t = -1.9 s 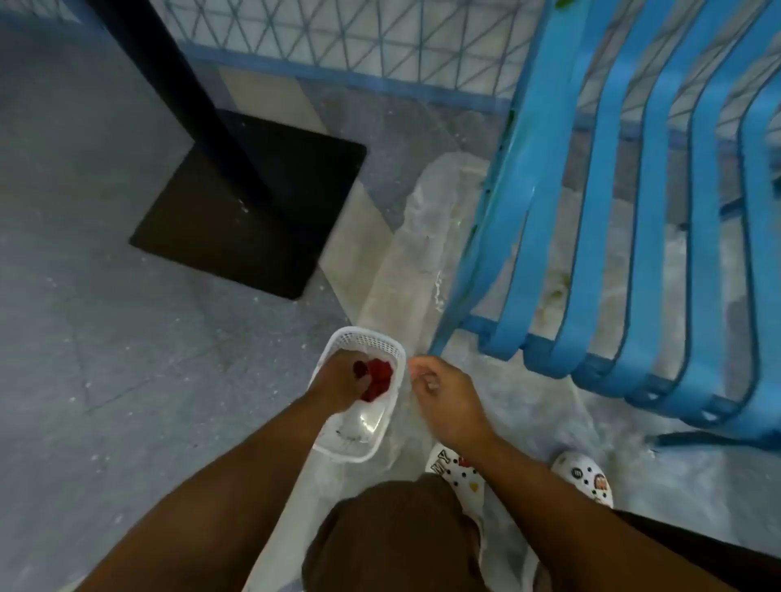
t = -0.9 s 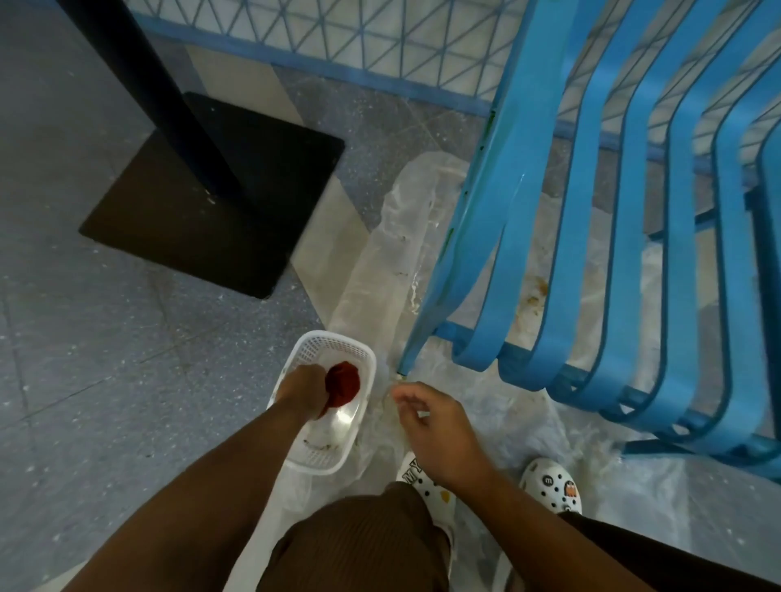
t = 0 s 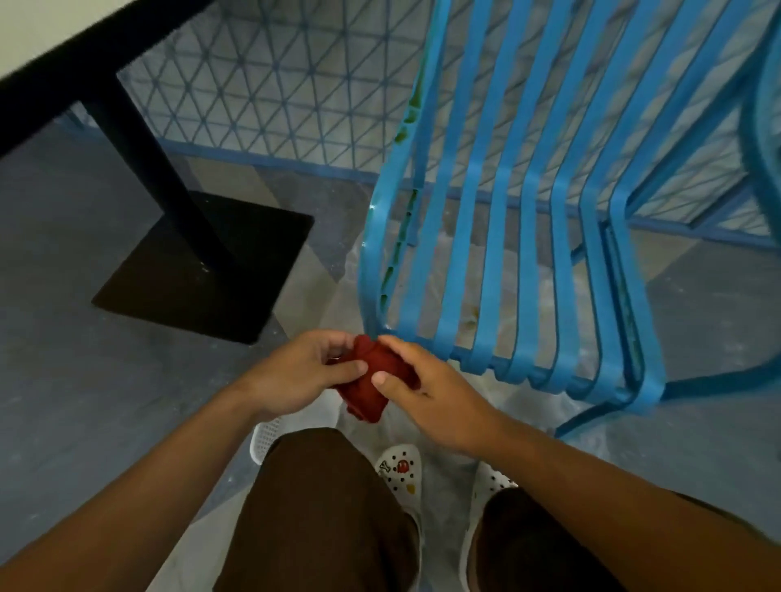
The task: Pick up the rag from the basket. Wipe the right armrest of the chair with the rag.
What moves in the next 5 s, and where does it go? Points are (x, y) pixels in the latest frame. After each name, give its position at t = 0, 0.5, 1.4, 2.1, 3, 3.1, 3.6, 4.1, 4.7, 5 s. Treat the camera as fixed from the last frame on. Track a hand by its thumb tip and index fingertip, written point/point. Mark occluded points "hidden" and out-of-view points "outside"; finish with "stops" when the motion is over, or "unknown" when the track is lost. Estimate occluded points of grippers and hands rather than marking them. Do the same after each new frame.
red rag: (372, 376) (618, 386) outside outside outside outside outside outside outside outside
left hand: (365, 367)/(379, 357) (583, 368)/(599, 351) outside outside outside outside outside outside (771, 207)/outside (773, 211)/outside
right hand: (374, 374)/(376, 332) (593, 413)/(638, 309) outside outside outside outside outside outside outside outside

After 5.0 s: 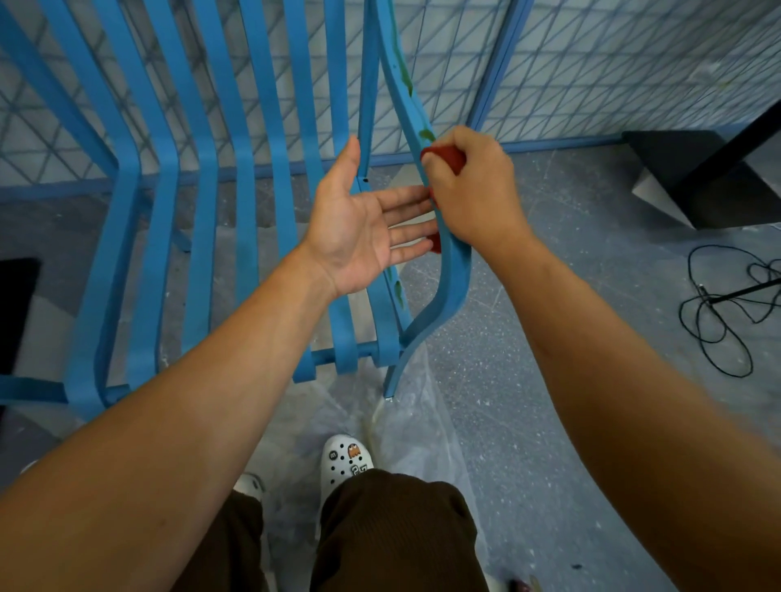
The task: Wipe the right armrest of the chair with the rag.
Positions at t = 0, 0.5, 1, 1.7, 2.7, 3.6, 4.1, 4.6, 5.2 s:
red rag: (444, 165) (461, 204) (460, 217) (468, 349) (444, 335) (429, 346) (425, 347) (419, 361) (409, 370)
left hand: (361, 141)/(436, 198) (378, 150)/(435, 196) (349, 177)/(423, 228) (431, 266)/(434, 254) (456, 243)/(448, 243) (454, 281)/(455, 283) (448, 306)/(436, 297) (433, 328)/(418, 318) (431, 331)/(410, 325)
right hand: (433, 153)/(430, 160) (446, 193)/(442, 188) (457, 218)/(458, 208) (473, 328)/(479, 306) (444, 319)/(447, 306) (430, 335)/(432, 320) (426, 337)/(431, 321) (418, 350)/(417, 339) (407, 363)/(410, 355)

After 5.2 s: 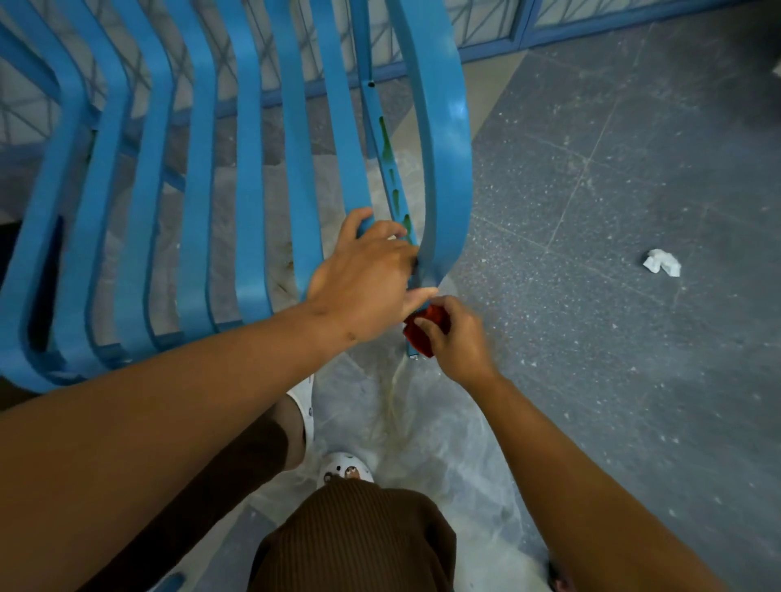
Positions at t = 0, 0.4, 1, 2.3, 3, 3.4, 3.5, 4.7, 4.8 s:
red rag: (425, 330) (434, 326) (423, 347) (422, 349) (419, 360) (418, 349) (416, 356) (416, 374) (416, 373)
left hand: (439, 282)/(415, 274) (434, 291)/(412, 275) (438, 278)/(416, 258) (431, 293)/(404, 275) (434, 288)/(401, 270) (433, 287)/(404, 265) (435, 289)/(404, 268) (431, 294)/(401, 276) (430, 294)/(401, 276)
right hand: (423, 321)/(427, 311) (427, 313)/(428, 302) (419, 328)/(423, 328) (414, 338)/(423, 328) (413, 348)/(419, 350) (415, 338)/(424, 334) (412, 345)/(423, 341) (410, 357)/(415, 354) (411, 357)/(414, 355)

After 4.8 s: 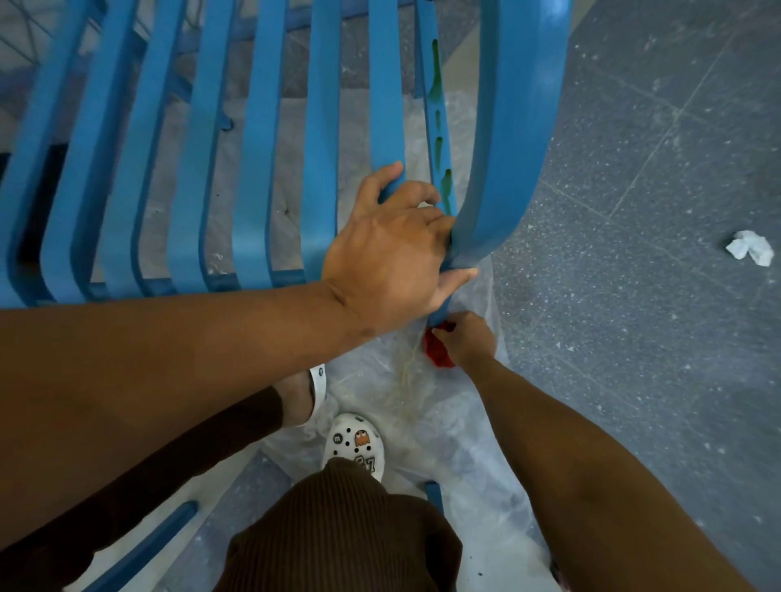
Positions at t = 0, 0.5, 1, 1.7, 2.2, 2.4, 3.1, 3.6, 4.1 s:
red rag: (438, 344) (439, 339) (438, 331) (475, 290) (548, 44) outside outside outside outside
left hand: (466, 264)/(434, 238) (470, 265)/(435, 236) (473, 266)/(441, 244) (504, 114)/(476, 128) outside outside outside outside outside
right hand: (435, 327)/(438, 324) (437, 319)/(447, 321) (439, 314)/(444, 316) (483, 258)/(503, 228) outside outside outside outside outside

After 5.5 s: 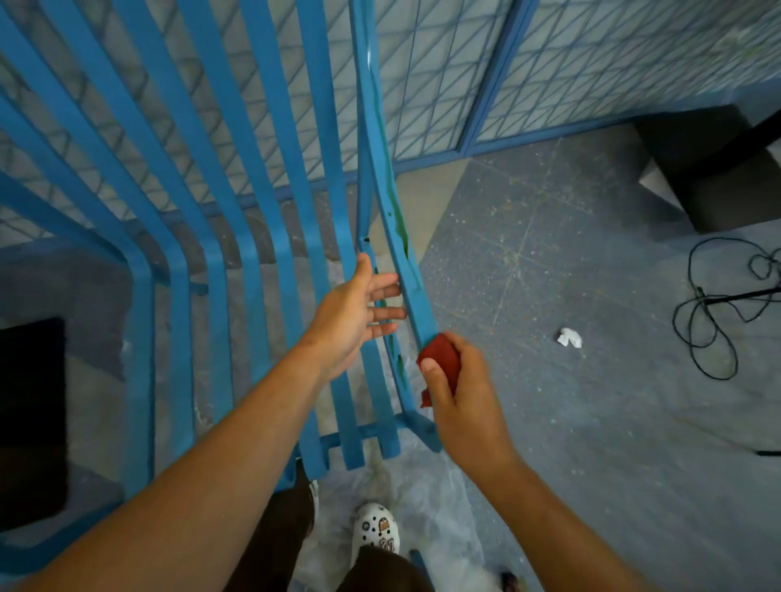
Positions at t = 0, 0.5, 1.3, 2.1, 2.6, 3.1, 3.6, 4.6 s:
red rag: (439, 361) (418, 282) (432, 318) (432, 276) (421, 250) (431, 287) (410, 226) (413, 235)
left hand: (363, 255)/(401, 278) (356, 226)/(393, 255) (355, 209)/(386, 239) (362, 177)/(385, 210) (361, 170)/(387, 202) (355, 159)/(380, 191) (359, 151)/(375, 169) (335, 139)/(373, 171)
right hand: (424, 361)/(435, 337) (404, 265)/(409, 272) (413, 309)/(419, 312) (412, 269)/(420, 267) (406, 245)/(414, 248) (415, 280)/(423, 286) (392, 223)/(403, 224) (404, 225)/(404, 233)

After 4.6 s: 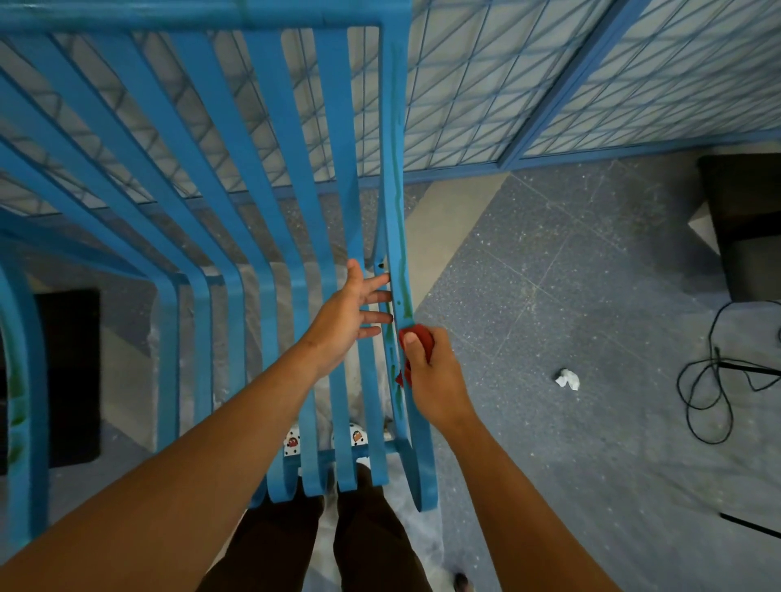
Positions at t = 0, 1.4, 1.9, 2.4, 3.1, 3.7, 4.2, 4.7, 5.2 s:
red rag: (416, 343) (413, 304) (419, 338) (409, 254) (409, 285) (406, 290) (399, 212) (409, 286) (403, 183)
left hand: (353, 259)/(389, 273) (347, 266)/(392, 285) (377, 280)/(391, 276) (382, 244)/(385, 231) (374, 238)/(384, 229) (356, 214)/(386, 233) (322, 204)/(371, 234) (344, 173)/(386, 194) (339, 176)/(384, 200)
right hand: (409, 335)/(409, 335) (402, 296)/(404, 295) (410, 328)/(406, 329) (397, 252)/(400, 252) (396, 284)/(400, 276) (398, 279)/(404, 278) (390, 206)/(404, 200) (401, 280)/(410, 280) (394, 176)/(404, 184)

